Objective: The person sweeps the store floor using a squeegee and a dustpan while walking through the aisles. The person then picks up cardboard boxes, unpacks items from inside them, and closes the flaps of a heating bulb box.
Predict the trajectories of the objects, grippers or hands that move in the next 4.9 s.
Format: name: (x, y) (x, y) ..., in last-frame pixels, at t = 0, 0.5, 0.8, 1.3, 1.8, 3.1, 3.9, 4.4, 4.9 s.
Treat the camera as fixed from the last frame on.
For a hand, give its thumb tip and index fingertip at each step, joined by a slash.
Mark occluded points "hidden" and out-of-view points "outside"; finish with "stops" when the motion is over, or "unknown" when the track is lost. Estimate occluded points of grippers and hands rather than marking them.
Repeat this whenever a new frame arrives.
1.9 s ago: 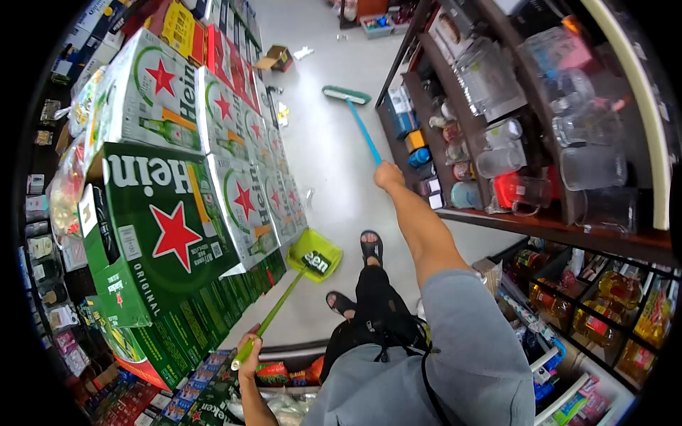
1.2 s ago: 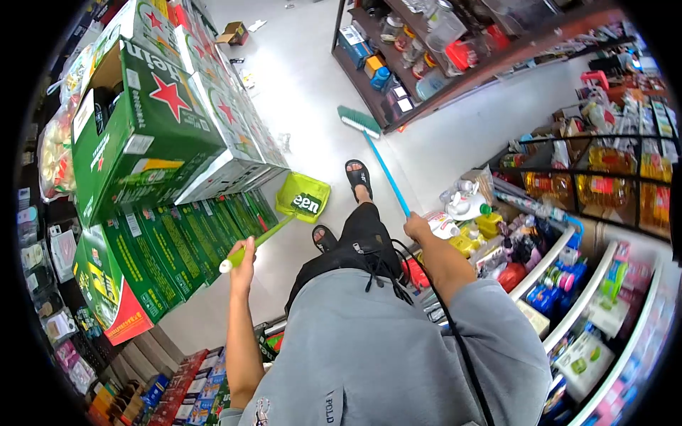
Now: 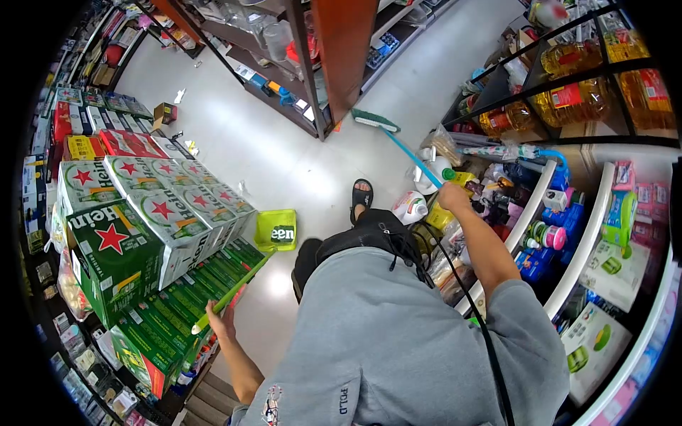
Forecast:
broom with blue handle and green head: (405, 150) (444, 123) (451, 123) (454, 107) (429, 65) (316, 223) (330, 223) (356, 220) (310, 250)
lime green long-handled dustpan: (275, 235) (279, 229) (281, 230) (285, 226) (288, 211) (233, 281) (250, 269) (251, 259) (253, 260)
left hand: (208, 302)/(214, 302) (208, 302)/(215, 303) (209, 303)/(216, 303) (213, 296)/(220, 296) (213, 282)/(222, 283) (209, 300)/(216, 303) (208, 293)/(214, 297) (220, 251)/(220, 258) (220, 246)/(220, 255)
right hand: (444, 191)/(448, 192) (479, 180)/(481, 184) (480, 180)/(480, 183) (471, 161)/(471, 164) (430, 98)/(429, 103) (367, 270)/(373, 266) (387, 265)/(391, 260) (389, 269)/(394, 270) (365, 285)/(365, 291)

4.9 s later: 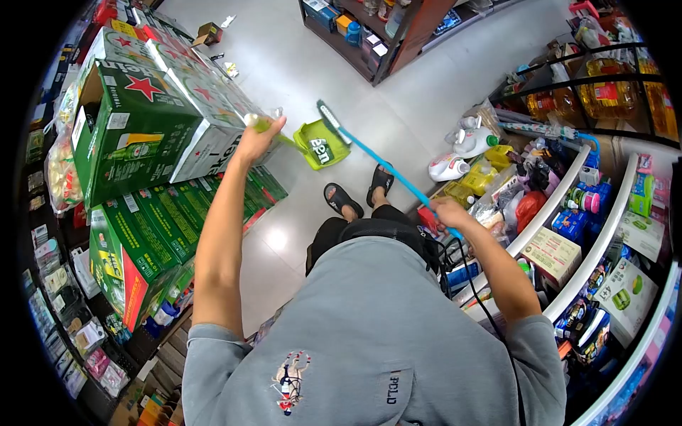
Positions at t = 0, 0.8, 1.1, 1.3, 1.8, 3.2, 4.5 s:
broom with blue handle and green head: (376, 158) (375, 142) (341, 171) (350, 164) (337, 168) (319, 112) (270, 51)
lime green long-handled dustpan: (318, 146) (308, 162) (305, 166) (304, 167) (300, 172) (293, 177) (309, 145)
left hand: (285, 120)/(276, 134) (244, 166)/(246, 181) (251, 165)/(250, 178) (240, 176)/(241, 188) (235, 186)/(236, 198) (232, 247)/(234, 249) (293, 208)/(299, 210)
right hand: (429, 205)/(427, 213) (422, 175)/(425, 186) (395, 193)/(399, 201) (409, 190)/(411, 199) (401, 186)/(406, 194) (391, 112)/(398, 112) (282, 13)/(285, 6)

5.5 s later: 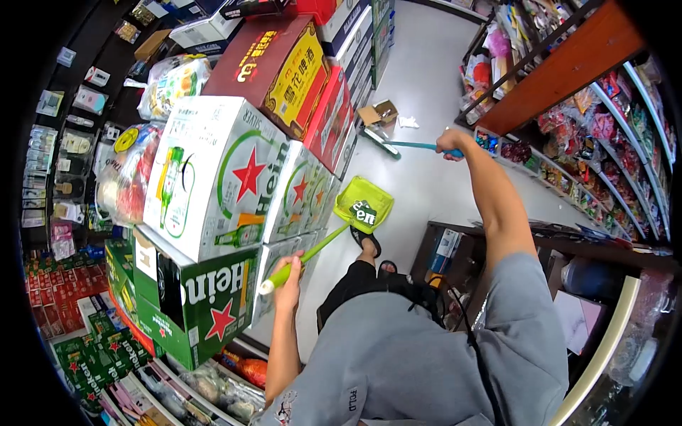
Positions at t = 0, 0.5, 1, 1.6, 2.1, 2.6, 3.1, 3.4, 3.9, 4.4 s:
broom with blue handle and green head: (407, 144) (417, 123) (449, 77) (489, 78) (485, 71) (451, 19) outside outside (411, 7) (411, 7)
lime green long-handled dustpan: (360, 209) (370, 179) (378, 164) (382, 146) (378, 150) stops
left hand: (295, 258)/(300, 261) (315, 173)/(317, 181) (353, 125)/(356, 134) (368, 88)/(370, 98) (380, 122)/(356, 116) (412, 104)/(402, 109) (427, 112)/(421, 120) (437, 105)/(434, 114) (428, 87)/(422, 95) (414, 97)/(408, 101)
right hand: (440, 154)/(445, 156) (463, 127)/(470, 133) (489, 77)/(493, 82) (538, 85)/(542, 90) (519, 90)/(519, 97) (460, 19)/(461, 21) outside outside (440, 60)/(443, 66) (469, 112)/(470, 119)

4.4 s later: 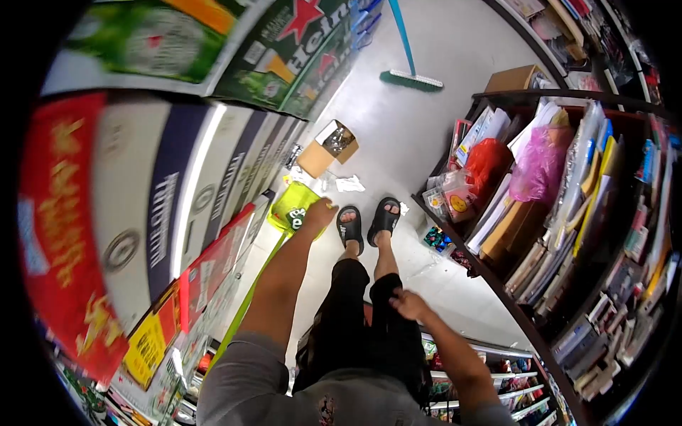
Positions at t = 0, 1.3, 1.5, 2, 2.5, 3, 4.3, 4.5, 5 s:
lime green long-handled dustpan: (290, 213) (290, 213) (290, 213) (296, 221) (302, 295) (280, 335) (261, 362) (259, 362) (255, 360)
cardboard heating bulb box: (331, 146) (363, 232) (358, 243) (404, 244) (343, 202) (309, 206) (261, 229) (251, 215) (266, 192)
broken glass bulb pieces: (337, 140) (364, 238) (357, 251) (398, 248) hidden hidden (259, 407) stops
left hand: (340, 210)/(332, 205) (385, 371)/(371, 342) (318, 419)/(304, 411) (247, 292)/(251, 291) outside outside outside stops
right hand: (391, 301)/(395, 292) (388, 282)/(405, 239) (371, 302)/(380, 263) (394, 334)/(384, 309) (341, 345)/(266, 341) (271, 397)/(222, 405) outside outside outside

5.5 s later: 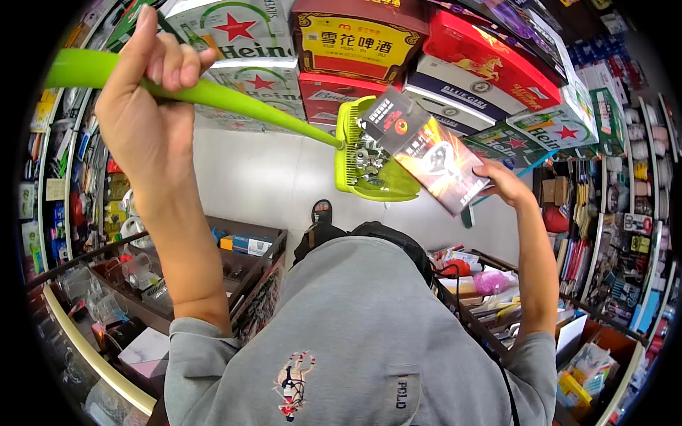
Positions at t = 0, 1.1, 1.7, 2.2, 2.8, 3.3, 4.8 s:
lime green long-handled dustpan: (360, 150) (356, 161) (327, 152) (351, 149) (345, 160) hidden (315, 151)
cardboard heating bulb box: (435, 160) (431, 164) (439, 151) (448, 147) (445, 158) (442, 156) (426, 185)
broken glass bulb pieces: (370, 159) (359, 165) (325, 159) (354, 157) (342, 173) hidden (313, 156)
left hand: (145, 19)/(142, 77) (161, 37)/(157, 94) (127, 46)/(148, 65) (123, 60)/(125, 107) (122, 70)/(127, 120) unknown
right hand: (477, 167)/(469, 162) (470, 136)/(461, 165) (477, 132)/(457, 159) (477, 143)/(457, 169) (488, 134)/(466, 153) (483, 130)/(463, 151) (426, 220)/(481, 193)

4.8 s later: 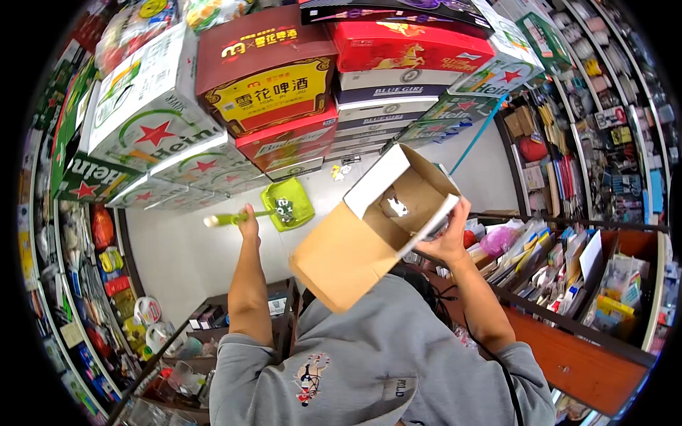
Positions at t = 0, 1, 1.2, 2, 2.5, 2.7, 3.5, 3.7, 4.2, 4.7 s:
lime green long-handled dustpan: (283, 206) (284, 243) stops
cardboard heating bulb box: (396, 208) (379, 202) (391, 202) (413, 197) (404, 198) (401, 215) (394, 230) stops
left hand: (245, 204)/(247, 205) (331, 194)/(313, 180) (346, 169)/(338, 154) (390, 168)/(384, 163) (392, 169)/(391, 161) (389, 179)/(389, 173) (402, 193)/(398, 189) (398, 193)/(395, 188) (397, 193)/(395, 189) (401, 195)/(394, 193)
right hand: (410, 237)/(451, 192) (399, 224)/(436, 179) (404, 225)/(444, 179) (471, 213)/(497, 185) (434, 224)/(441, 218) (419, 222)/(419, 218) (377, 205)/(372, 201) (376, 204)/(371, 200) (375, 209)/(371, 205) (379, 221)/(377, 214)

